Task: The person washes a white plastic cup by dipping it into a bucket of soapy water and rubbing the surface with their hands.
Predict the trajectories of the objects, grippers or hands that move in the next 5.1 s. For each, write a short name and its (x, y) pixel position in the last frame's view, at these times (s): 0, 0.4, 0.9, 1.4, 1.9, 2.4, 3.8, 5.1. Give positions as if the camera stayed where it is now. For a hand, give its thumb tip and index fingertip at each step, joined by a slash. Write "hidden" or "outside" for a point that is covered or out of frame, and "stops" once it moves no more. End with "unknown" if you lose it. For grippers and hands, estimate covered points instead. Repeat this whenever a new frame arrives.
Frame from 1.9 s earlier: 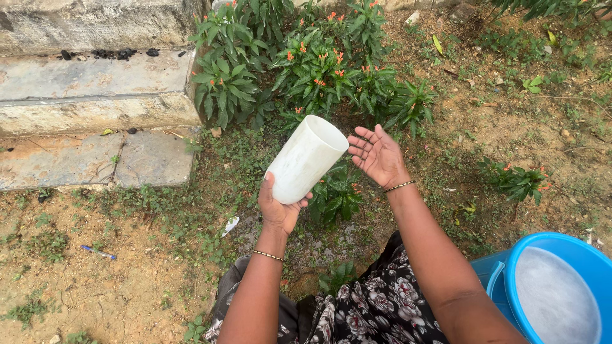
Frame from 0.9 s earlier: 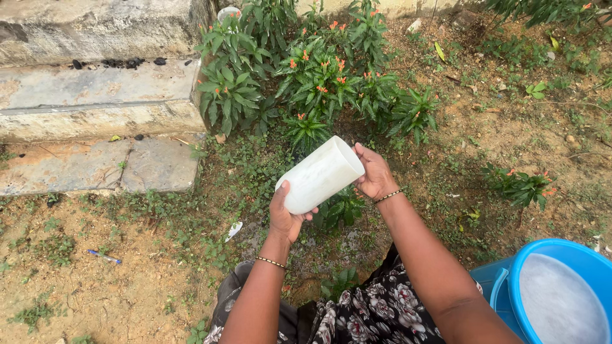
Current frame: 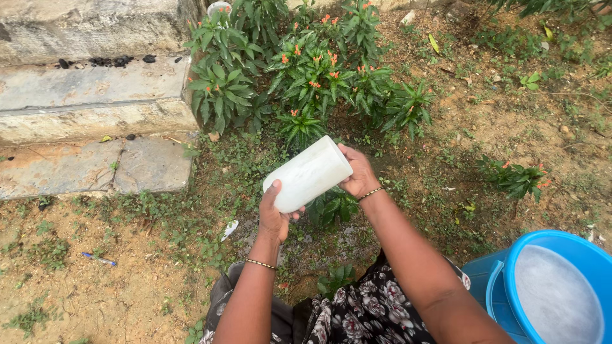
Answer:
white plastic cup: (307, 175) (305, 175) (290, 164) (278, 158) (280, 159) (286, 161) (315, 172) (311, 169)
left hand: (275, 182)/(293, 179) (274, 182)/(291, 180) (254, 180)/(280, 171) (240, 177)/(267, 166) (241, 176)/(269, 166) (246, 177)/(275, 167) (278, 177)/(300, 176) (270, 178)/(295, 173)
right hand: (341, 145)/(333, 150) (335, 145)/(326, 150) (371, 125)/(368, 135) (342, 139)/(326, 144) (351, 134)/(334, 139) (356, 133)/(339, 136) (350, 142)/(342, 147) (357, 135)/(358, 143)

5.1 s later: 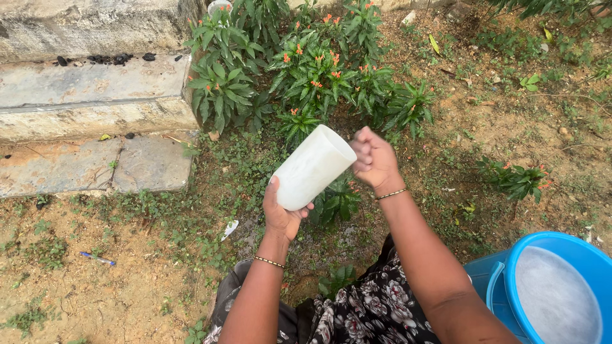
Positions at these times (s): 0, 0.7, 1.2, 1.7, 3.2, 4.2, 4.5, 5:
white plastic cup: (313, 168) (295, 161) (304, 164) (316, 169) (321, 175) (320, 174) (324, 171) (313, 169)
left hand: (272, 178)/(297, 173) (255, 176)/(283, 168) (260, 177)/(290, 171) (274, 177)/(301, 175) (291, 184)/(304, 179) (290, 185)/(301, 178) (303, 191)/(290, 170) (287, 184)/(296, 173)
right hand: (359, 134)/(360, 142) (361, 134)/(344, 136) (362, 131)/(343, 136) (355, 135)/(340, 141) (351, 147)/(343, 149) (348, 145)/(340, 147) (353, 141)/(342, 144) (346, 141)/(339, 144)

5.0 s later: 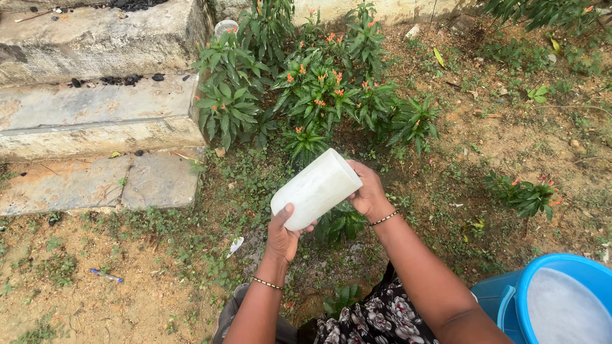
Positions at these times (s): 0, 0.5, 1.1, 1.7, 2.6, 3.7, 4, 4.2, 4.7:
white plastic cup: (316, 190) (309, 191) (314, 192) (280, 181) (279, 177) (293, 177) (300, 179) (307, 182) (314, 185)
left hand: (290, 206)/(299, 194) (277, 206)/(290, 194) (280, 204)/(296, 193) (244, 202)/(272, 183) (244, 199)/(271, 181) (256, 197)/(283, 181) (264, 197)/(289, 183) (270, 197)/(294, 185) (276, 199)/(303, 189)
right hand: (349, 162)/(343, 165) (343, 162)/(338, 167) (345, 159)/(337, 162) (351, 164)/(350, 169) (377, 143)/(360, 146) (371, 146)/(358, 151) (366, 149)/(354, 154) (366, 149)/(353, 154) (359, 150)/(348, 156)

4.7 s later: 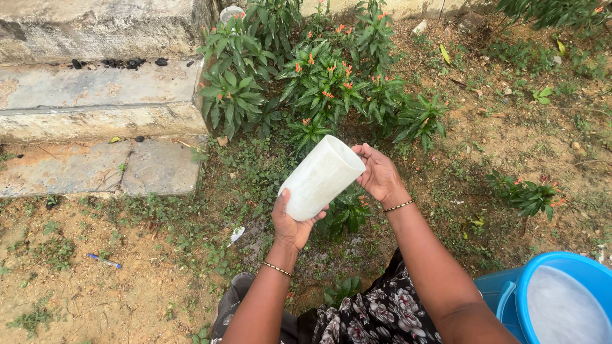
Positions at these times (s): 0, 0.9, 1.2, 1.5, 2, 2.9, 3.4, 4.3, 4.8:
white plastic cup: (320, 178) (329, 184) (328, 184) (329, 184) (323, 178) (288, 169) (289, 167) (302, 170) (320, 175)
left hand: (282, 190)/(308, 181) (295, 189)/(315, 187) (296, 189)/(314, 188) (298, 188)/(314, 189) (284, 189)/(310, 182) (250, 189)/(278, 173) (252, 187)/(279, 171) (263, 187)/(290, 174) (280, 185)/(309, 177)
right hand: (366, 143)/(355, 149) (360, 151)/(346, 155) (359, 152)/(348, 156) (357, 155)/(346, 156) (368, 145)/(357, 152) (374, 135)/(351, 136) (413, 125)/(381, 125) (361, 153)/(354, 152) (368, 146)/(350, 152)

